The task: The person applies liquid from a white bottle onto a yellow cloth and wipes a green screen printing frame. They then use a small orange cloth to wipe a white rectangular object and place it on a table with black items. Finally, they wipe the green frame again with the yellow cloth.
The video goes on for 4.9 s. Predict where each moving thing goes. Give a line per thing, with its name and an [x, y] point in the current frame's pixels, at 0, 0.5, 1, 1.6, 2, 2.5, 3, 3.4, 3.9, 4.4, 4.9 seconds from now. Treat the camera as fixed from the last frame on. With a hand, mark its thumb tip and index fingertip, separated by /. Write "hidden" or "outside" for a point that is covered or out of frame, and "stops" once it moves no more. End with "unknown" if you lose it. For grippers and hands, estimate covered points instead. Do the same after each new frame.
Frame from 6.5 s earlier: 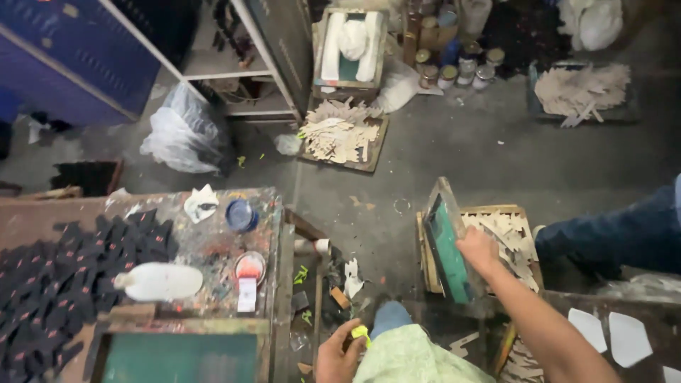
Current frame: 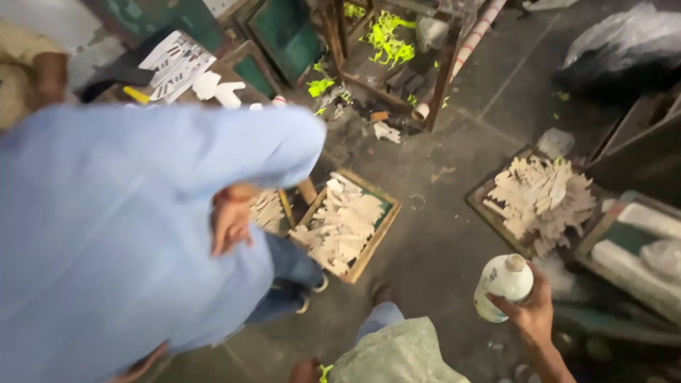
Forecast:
yellow cloth scrap: [325, 372] [372, 217] [367, 101] [272, 7] outside outside outside outside outside outside outside
stained white bottle: [502, 287] [522, 125] [454, 0] outside outside outside outside outside outside outside outside
left hand: [327, 358]/[326, 351] [367, 216]/[366, 212] [364, 104]/[359, 102] [273, 8]/[270, 6] outside outside outside outside outside outside outside
right hand: [491, 293]/[524, 262] [511, 134]/[527, 101] [448, 10]/outside outside outside outside outside outside outside outside outside

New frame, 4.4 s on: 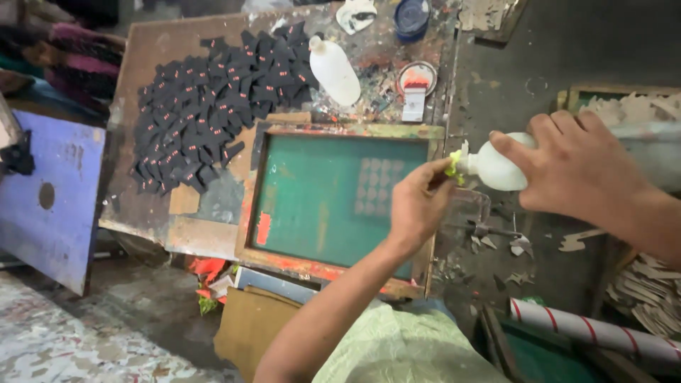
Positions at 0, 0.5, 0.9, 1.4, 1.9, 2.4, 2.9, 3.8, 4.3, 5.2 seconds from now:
yellow cloth scrap: [454, 165] [393, 131] [341, 119] [323, 98] [264, 178] [251, 221] [250, 218] [270, 212] [272, 232] [265, 229]
stained white bottle: [569, 160] [452, 141] [377, 119] [351, 110] [375, 71] hidden hidden hidden hidden hidden
large green printing screen with orange-stained wooden frame: [340, 206] [340, 206] [340, 206] [340, 206] [340, 206] [340, 206] [357, 202] [346, 202] [354, 201] [353, 204]
left hand: [453, 183]/[449, 161] [380, 138]/[386, 130] [330, 123]/[334, 118] [312, 106]/[319, 97] [256, 183]/[260, 175] [248, 225]/[246, 217] [240, 218]/[246, 212] [261, 217]/[263, 214] [260, 232]/[261, 230] [257, 226]/[264, 228]
right hand: [534, 184]/[500, 141] [441, 167]/[433, 116] [368, 140]/[357, 94] [349, 131]/[346, 90] [364, 75]/[393, 49] [260, 277]/[261, 264] [253, 266]/[267, 248] [250, 264]/[255, 249] [257, 264]/[264, 247] [253, 264]/[260, 253]

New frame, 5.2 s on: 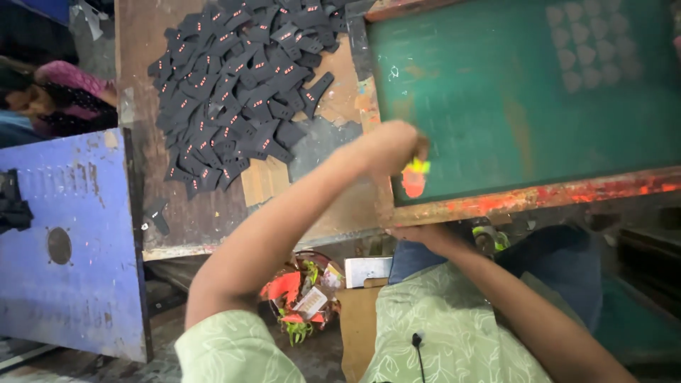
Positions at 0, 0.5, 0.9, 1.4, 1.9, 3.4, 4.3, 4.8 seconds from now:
left hand: [405, 166]/[415, 166] [400, 165]/[399, 162] [399, 166]/[406, 164] [406, 171]/[402, 167] [406, 177]/[412, 167] [404, 204]/[404, 201] [399, 149]/[400, 145] [410, 187]/[409, 184]

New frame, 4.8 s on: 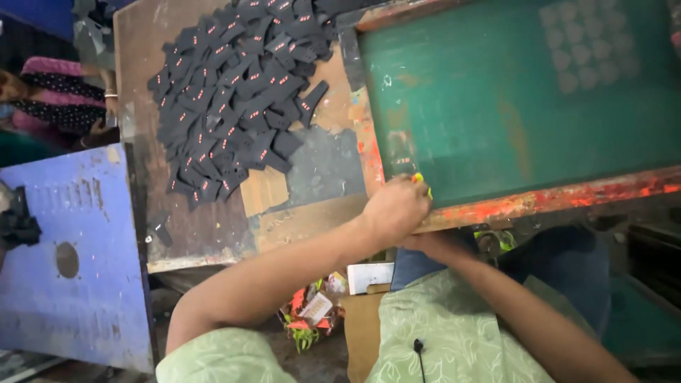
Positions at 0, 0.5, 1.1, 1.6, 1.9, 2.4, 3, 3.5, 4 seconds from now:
left hand: [407, 197]/[406, 194] [397, 161]/[396, 158] [402, 192]/[404, 189] [399, 224]/[405, 215] [415, 207]/[419, 203] [408, 182]/[412, 175] [404, 192]/[408, 188] [407, 212]/[412, 209] [404, 179]/[400, 178]
right hand: [392, 240]/[393, 216] [392, 242]/[391, 225] [391, 242]/[390, 221] [395, 243]/[393, 214] [395, 240]/[395, 210] [390, 241]/[388, 229] stops

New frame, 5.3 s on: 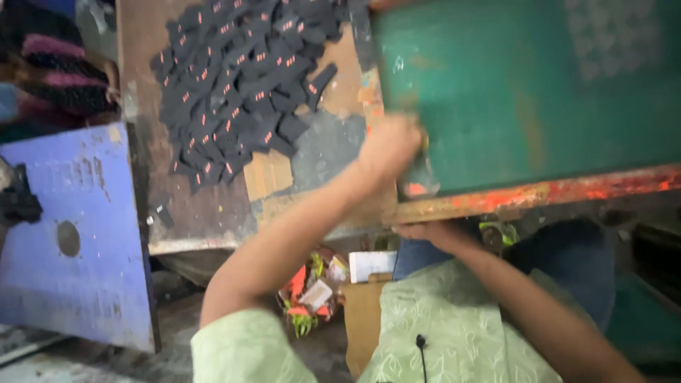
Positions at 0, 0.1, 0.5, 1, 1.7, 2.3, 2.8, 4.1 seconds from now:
yellow cloth scrap: [425, 141] [426, 135] [428, 140] [428, 149] [427, 163] [427, 187] hidden [431, 178]
left hand: [410, 159]/[409, 153] [409, 152]/[411, 148] [414, 153]/[414, 151] [404, 198]/[408, 196] [416, 162]/[417, 158] [406, 195]/[409, 186] [415, 198]/[412, 194] [430, 171]/[441, 163]
right hand: [398, 232]/[395, 209] [399, 233]/[395, 213] [399, 233]/[394, 214] [399, 232]/[397, 205] [395, 230]/[394, 215] [399, 235]/[400, 211] [399, 236]/[402, 206] [398, 230]/[398, 224]

